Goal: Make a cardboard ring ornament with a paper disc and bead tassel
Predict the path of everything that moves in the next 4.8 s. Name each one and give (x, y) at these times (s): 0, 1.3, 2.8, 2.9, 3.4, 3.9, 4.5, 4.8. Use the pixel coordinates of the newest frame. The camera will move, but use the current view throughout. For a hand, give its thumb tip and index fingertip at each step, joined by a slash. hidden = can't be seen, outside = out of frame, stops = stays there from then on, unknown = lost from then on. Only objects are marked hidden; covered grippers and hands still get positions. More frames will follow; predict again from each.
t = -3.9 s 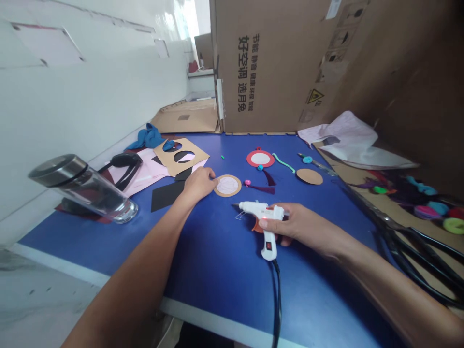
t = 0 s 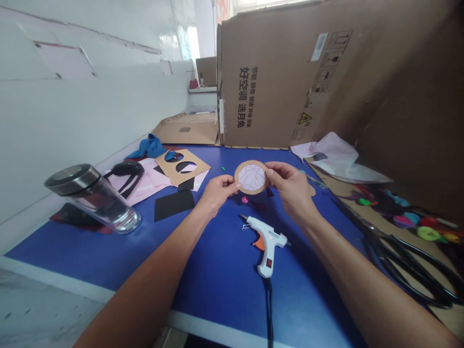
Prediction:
brown cardboard ring with paper disc and pink bead tassel: (252, 178) (247, 177) (249, 172) (248, 172) (248, 172) (245, 177) (242, 179) (241, 176)
left hand: (245, 184)/(239, 186) (232, 169)/(231, 179) (246, 182)/(238, 186) (247, 184)/(240, 187) (246, 182)/(237, 188) (238, 175)/(233, 181) (233, 173)/(230, 180) (232, 170)/(229, 178)
right hand: (265, 170)/(264, 167) (256, 178)/(257, 181) (255, 177)/(257, 182) (255, 177)/(256, 181) (253, 180)/(255, 183) (250, 184)/(252, 186) (252, 179)/(255, 185) (246, 184)/(250, 188)

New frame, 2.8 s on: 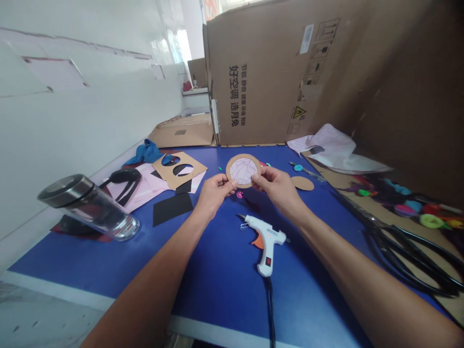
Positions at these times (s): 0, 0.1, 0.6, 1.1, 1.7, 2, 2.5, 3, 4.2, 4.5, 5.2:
brown cardboard ring with paper disc and pink bead tassel: (244, 171) (243, 171) (243, 171) (240, 176) (237, 179) (236, 176) (238, 174) (244, 170) (248, 164) stops
left hand: (241, 181)/(234, 186) (242, 184)/(236, 187) (241, 181)/(233, 188) (232, 175)/(228, 181) (228, 173)/(226, 180) (226, 171)/(224, 178) (221, 167)/(221, 176) (222, 171)/(217, 180) (224, 174)/(222, 187) (228, 172)/(224, 171) (218, 177)/(215, 177)
right hand: (250, 175)/(252, 180) (250, 175)/(251, 180) (248, 179)/(251, 182) (245, 183)/(248, 184) (246, 178)/(250, 184) (241, 183)/(246, 186) (241, 184)/(249, 188) (246, 180)/(252, 185) (251, 174)/(259, 183) stops

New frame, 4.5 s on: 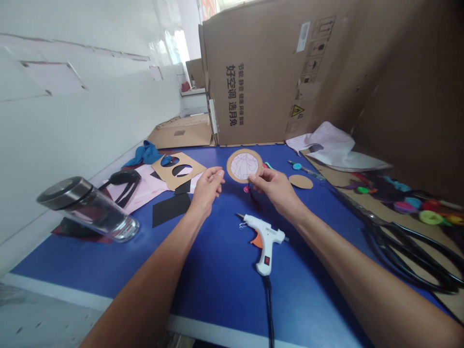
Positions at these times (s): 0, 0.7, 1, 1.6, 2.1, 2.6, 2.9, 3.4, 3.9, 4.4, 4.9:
brown cardboard ring with paper disc and pink bead tassel: (244, 165) (247, 165) (243, 168) (237, 171) (233, 168) (231, 173) (239, 177) (248, 167) (251, 167) (243, 164) (225, 161)
left hand: (227, 172)/(222, 171) (216, 177)/(213, 177) (230, 173)/(226, 177) (229, 175)/(224, 180) (226, 173)/(221, 180) (222, 172)/(218, 176) (229, 175)/(224, 180) (243, 195)/(241, 184) (237, 190)/(235, 181) (237, 177)/(235, 176) (224, 170)/(223, 177)
right hand: (246, 176)/(254, 183) (248, 175)/(257, 183) (245, 178)/(252, 183) (247, 178)/(251, 181) (244, 182)/(248, 184) (252, 170)/(252, 176) (247, 175)/(251, 179) (256, 166)/(259, 171) (258, 167)/(261, 172) (249, 162)/(255, 167) (258, 165)/(257, 160)

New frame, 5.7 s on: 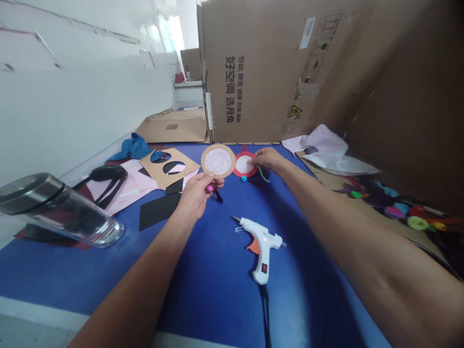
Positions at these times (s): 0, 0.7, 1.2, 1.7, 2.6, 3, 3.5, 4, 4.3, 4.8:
brown cardboard ring with paper disc and pink bead tassel: (218, 160) (215, 159) (208, 156) (209, 159) (219, 174) (233, 189) (233, 195) (234, 196) (237, 194) (239, 194)
red ring ornament with tassel: (253, 148) (258, 126) (255, 142) (256, 164) stops
light green cord: hidden (282, 149) (280, 162) (268, 174) (270, 171) stops
left hand: (217, 171)/(216, 177) (215, 169)/(213, 176) (208, 166)/(207, 170) (210, 168)/(208, 173) (214, 183)/(214, 182) (226, 197)/(229, 190) (224, 197)/(230, 187) (224, 206)/(235, 199) (232, 204)/(239, 200) (238, 202)/(243, 207)

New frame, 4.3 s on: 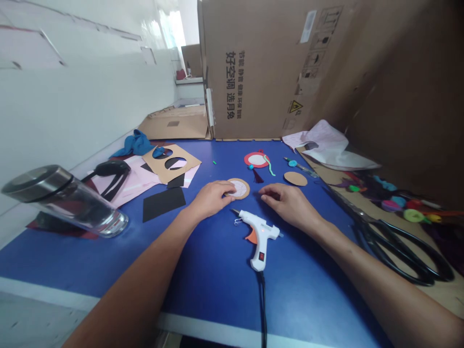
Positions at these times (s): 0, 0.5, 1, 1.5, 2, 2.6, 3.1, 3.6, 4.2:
left hand: (232, 198)/(239, 194) (238, 195)/(242, 201) (228, 188)/(238, 187) (227, 190)/(238, 189) (229, 195)/(240, 195) (233, 194)/(238, 198) (231, 191)/(238, 192) (229, 192)/(236, 191) (224, 192)/(233, 193)
right hand: (264, 196)/(257, 195) (244, 196)/(242, 195) (248, 195)/(243, 198) (247, 197)/(242, 195) (248, 197)/(244, 193) (248, 197)/(244, 194) stops

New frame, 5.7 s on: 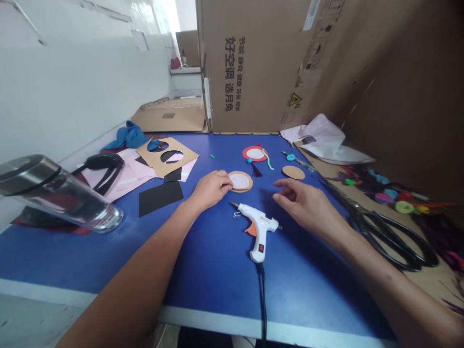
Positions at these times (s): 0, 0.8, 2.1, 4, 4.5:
white hot glue gun: (261, 224) (264, 223) (272, 189) (272, 215) (272, 215)
pale pink fabric sheet: (326, 139) (326, 139) (326, 139) hidden (264, 44)
right hand: (277, 194)/(273, 187) (270, 238)/(266, 213) (265, 185)/(261, 201) unknown

